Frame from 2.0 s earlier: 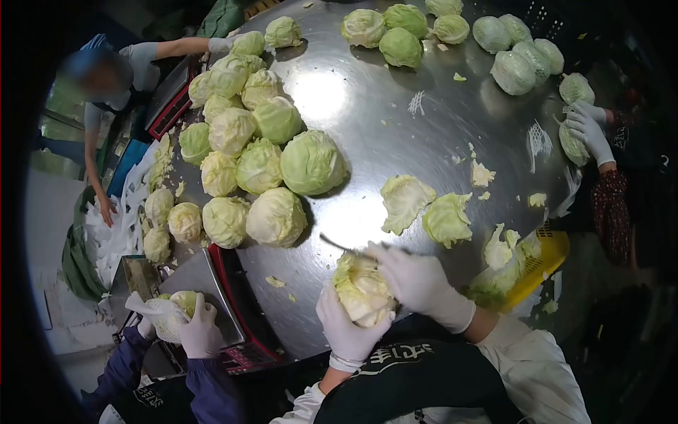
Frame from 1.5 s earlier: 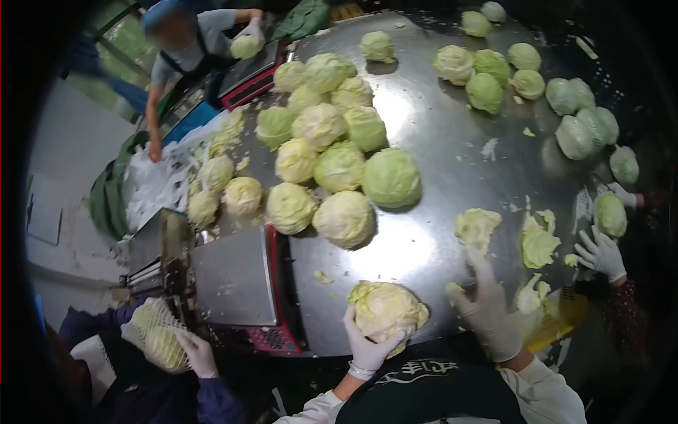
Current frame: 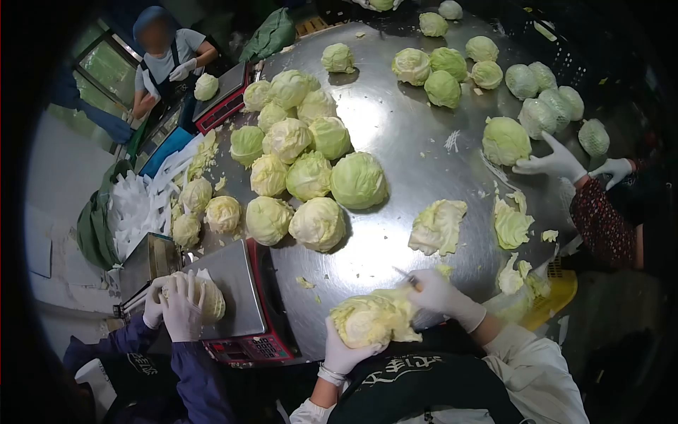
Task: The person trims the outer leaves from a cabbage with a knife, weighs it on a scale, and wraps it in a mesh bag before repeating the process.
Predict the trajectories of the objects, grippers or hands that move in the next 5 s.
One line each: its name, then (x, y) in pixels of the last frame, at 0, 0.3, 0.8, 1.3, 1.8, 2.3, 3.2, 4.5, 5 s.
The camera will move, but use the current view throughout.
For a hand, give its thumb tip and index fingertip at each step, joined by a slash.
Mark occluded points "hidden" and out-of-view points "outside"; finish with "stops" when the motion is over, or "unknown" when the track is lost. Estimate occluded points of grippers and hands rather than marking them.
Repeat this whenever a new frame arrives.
pale yellow-green cabbage: (366, 321) (353, 317) (398, 306) (400, 321) (392, 320) (393, 316) (394, 292) (392, 308) (386, 301)
curved knife: (407, 277) (479, 229) (398, 286) (382, 314) (378, 323) (452, 265) hidden (437, 238) (433, 243)
torn pale cabbage leaf: (400, 315) (480, 270) (493, 254) (493, 254) (493, 254) (493, 254) (493, 254) (493, 254) hidden
left hand: (382, 346)/(348, 307) (363, 340)/(332, 302) (388, 336)/(380, 286) (402, 355)/(377, 294) (404, 349)/(366, 298) (399, 345)/(367, 292) (396, 321)/(366, 274) (390, 338)/(370, 305) (395, 325)/(355, 293)
right hand: (406, 294)/(407, 287) (488, 256)/(495, 238) (423, 295)/(424, 283) (406, 331)/(394, 306) (403, 337)/(395, 313) (442, 283)/(445, 252) (405, 310)/(413, 272) (447, 253)/(446, 265) (435, 293)/(436, 258)

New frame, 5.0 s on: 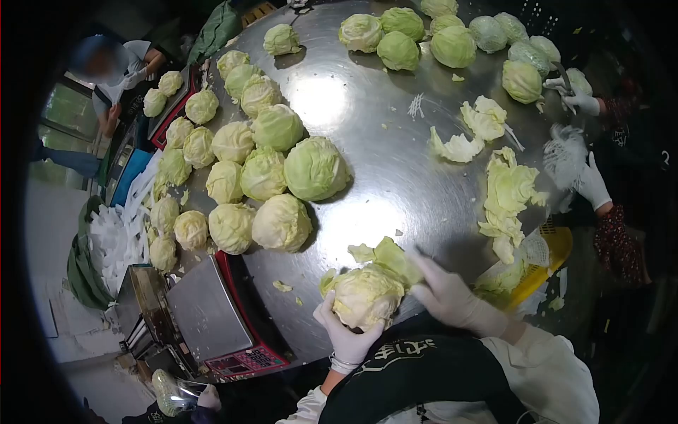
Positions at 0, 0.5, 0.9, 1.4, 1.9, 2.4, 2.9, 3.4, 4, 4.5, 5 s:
pale yellow-green cabbage: (366, 298) (361, 302) (351, 325) (351, 329) (351, 327) (292, 316) (182, 220) (194, 222) stops
curved knife: (409, 225) (405, 232) (401, 230) (395, 227) (364, 270) (422, 223) (405, 291) (413, 128) (492, 209) (517, 169) (373, 23)
broad green cabbage leaf: (396, 261) (400, 265) (409, 257) (412, 257) (412, 257) (412, 257) (412, 257) (412, 257) (485, 247) hidden hidden
small green cabbage leaf: hidden hidden (368, 289) (374, 286) (374, 286) (374, 286) (374, 286) (371, 288) (464, 270) hidden hidden
left hand: (381, 322)/(332, 294) (375, 328)/(327, 299) (356, 342)/(321, 317) (312, 336)/(343, 292) (300, 343)/(332, 274) (274, 309)/(300, 277) (185, 208)/(154, 220) (366, 317)/(337, 267) (476, 293)/(470, 239) (406, 218)/(368, 188) (434, 229)/(438, 212)
right hand: (415, 287)/(411, 247) (421, 258)/(409, 256) (424, 248)/(446, 208) (402, 275)/(405, 249) (366, 311)/(366, 297) (417, 264)/(426, 227) (409, 336)/(401, 323) (431, 156)/(431, 135) (499, 242)/(501, 232) (514, 188)/(510, 176) (390, 38)/(391, 25)

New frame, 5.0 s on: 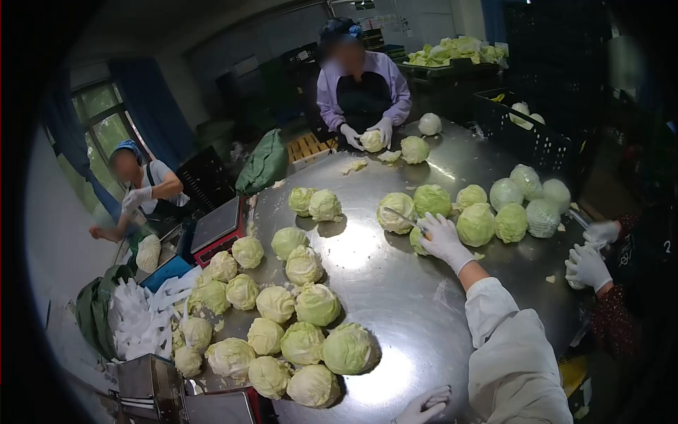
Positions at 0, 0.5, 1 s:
curved knife: (407, 218) (489, 324) (422, 400)
small green cabbage: (424, 238) (423, 327) (400, 423)
left hand: (444, 405)/(449, 390) (430, 355)/(394, 319) outside/(377, 421)
right hand: (421, 235)/(422, 220) (475, 340)/(474, 329) outside/(419, 411)

